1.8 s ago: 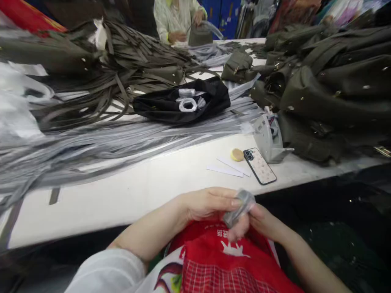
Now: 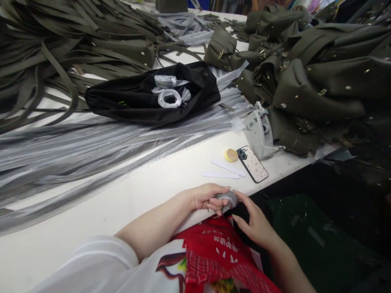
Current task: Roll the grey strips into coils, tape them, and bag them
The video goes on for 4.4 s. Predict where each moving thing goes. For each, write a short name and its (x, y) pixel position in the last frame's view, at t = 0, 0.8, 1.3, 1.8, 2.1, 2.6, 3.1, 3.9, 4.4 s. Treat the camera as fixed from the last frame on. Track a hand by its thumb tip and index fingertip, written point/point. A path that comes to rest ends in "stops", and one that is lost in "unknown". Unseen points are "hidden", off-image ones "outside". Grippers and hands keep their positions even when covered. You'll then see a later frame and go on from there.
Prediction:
grey strip in clear plastic sleeve: (228, 199) (272, 223) (252, 186) (280, 203) (257, 203) (249, 170) (252, 198) (244, 167) (261, 220)
left hand: (230, 189)/(226, 206) (274, 217)/(251, 228) (254, 169)/(266, 196) (269, 200)/(248, 211) (269, 190)/(257, 221) (270, 205)/(257, 179) (261, 182)/(247, 210) (254, 171)/(256, 172) (273, 229)/(245, 232)
right hand: (237, 215)/(234, 194) (286, 227)/(287, 207) (243, 207)/(235, 206) (284, 213)/(282, 199) (258, 208)/(258, 188) (263, 243)/(253, 246) (282, 243)/(268, 227) (244, 220)/(231, 224) (271, 227)/(269, 230)

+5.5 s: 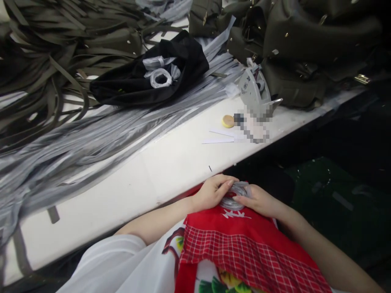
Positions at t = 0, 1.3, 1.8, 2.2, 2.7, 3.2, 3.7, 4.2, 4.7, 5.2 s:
grey strip in clear plastic sleeve: (236, 195) (233, 195) (231, 192) (216, 155) (222, 162) (228, 175) (249, 197) (249, 193) (248, 195) (233, 178)
white paper strip: (218, 142) (213, 137) (218, 124) (233, 149) (227, 160) (244, 176) (255, 187) (253, 177) (250, 183) (243, 171)
left hand: (233, 182)/(239, 181) (240, 182)/(246, 185) (238, 179)/(245, 181) (215, 137)/(220, 141) (225, 148)/(229, 151) (234, 166)/(237, 166) (253, 197)/(252, 196) (253, 185)/(251, 191) (251, 191)/(249, 179) (247, 172)/(245, 168)
right hand: (235, 197)/(231, 196) (224, 140)/(224, 141) (230, 131)/(228, 130) (239, 152)/(242, 154) (227, 162)/(231, 168) (238, 176)/(240, 179) (246, 173)/(243, 186) (256, 176)/(253, 185) (248, 186)/(250, 186) (251, 184)/(240, 168)

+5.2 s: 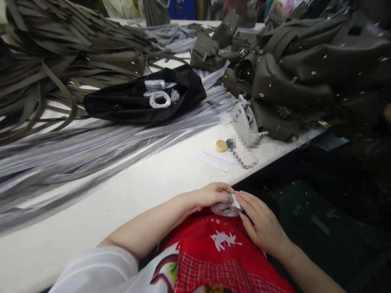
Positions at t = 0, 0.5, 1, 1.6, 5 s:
grey strip in clear plastic sleeve: (225, 208) (231, 186) (231, 184) (221, 165) (177, 93)
white paper strip: (235, 202) (227, 183) (228, 182) (222, 165) hidden
piece of clear tape: hidden hidden (264, 137) (237, 162) hidden
left hand: (240, 205)/(237, 198) (232, 183)/(230, 180) (234, 182)/(230, 178) (227, 166)/(222, 162) (167, 98)/(165, 98)
right hand: (243, 216)/(232, 198) (265, 127)/(262, 127) (265, 136)/(264, 138) (241, 166)/(241, 169) unknown

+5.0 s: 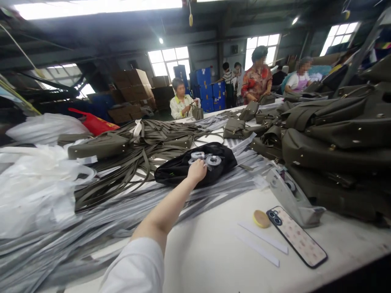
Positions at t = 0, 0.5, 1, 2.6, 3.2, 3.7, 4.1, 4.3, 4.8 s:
grey strip in clear plastic sleeve: hidden hidden (178, 224) outside outside outside outside outside outside
left hand: (206, 167)/(204, 166) (171, 198)/(170, 196) (197, 215)/(191, 229) unknown

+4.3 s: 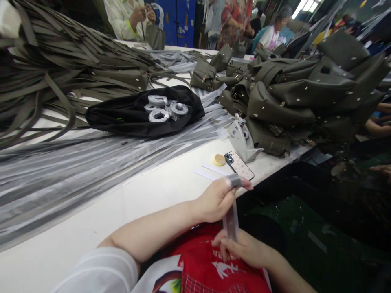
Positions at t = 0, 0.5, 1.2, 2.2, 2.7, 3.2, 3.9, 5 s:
grey strip in clear plastic sleeve: (232, 199) (248, 218) (233, 217) (227, 180) (260, 191) (233, 198) (241, 215) (213, 158)
left hand: (239, 197)/(250, 193) (247, 225)/(226, 237) (243, 219)/(225, 232) (224, 163)/(228, 180) (244, 197)/(231, 213) (233, 178)/(237, 202) (247, 195)/(240, 228) (227, 172)/(220, 169)
right hand: (229, 232)/(222, 242) (231, 165)/(231, 158) (228, 162)/(229, 153) (227, 210)/(219, 206) (262, 196)/(261, 189) (234, 205)/(227, 208) (247, 228)/(236, 206) unknown

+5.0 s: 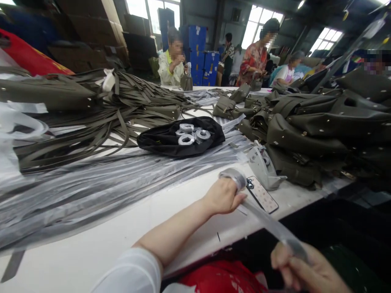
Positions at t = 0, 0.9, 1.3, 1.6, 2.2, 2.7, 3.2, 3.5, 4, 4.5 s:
grey strip in clear plastic sleeve: (235, 180) (240, 191) (257, 232) (264, 238) (246, 291) (232, 266) (216, 232) (206, 202) stops
white paper strip: (230, 200) (230, 200) (230, 200) (230, 200) (230, 200) (230, 200) (230, 200) (223, 195) (229, 190) (213, 210)
left hand: (249, 195)/(241, 191) (242, 182)/(251, 192) (267, 242)/(245, 240) (271, 219)/(268, 251) (255, 260)/(257, 252) (235, 254)/(237, 257) (215, 212)/(219, 216) (202, 189)/(205, 189) stops

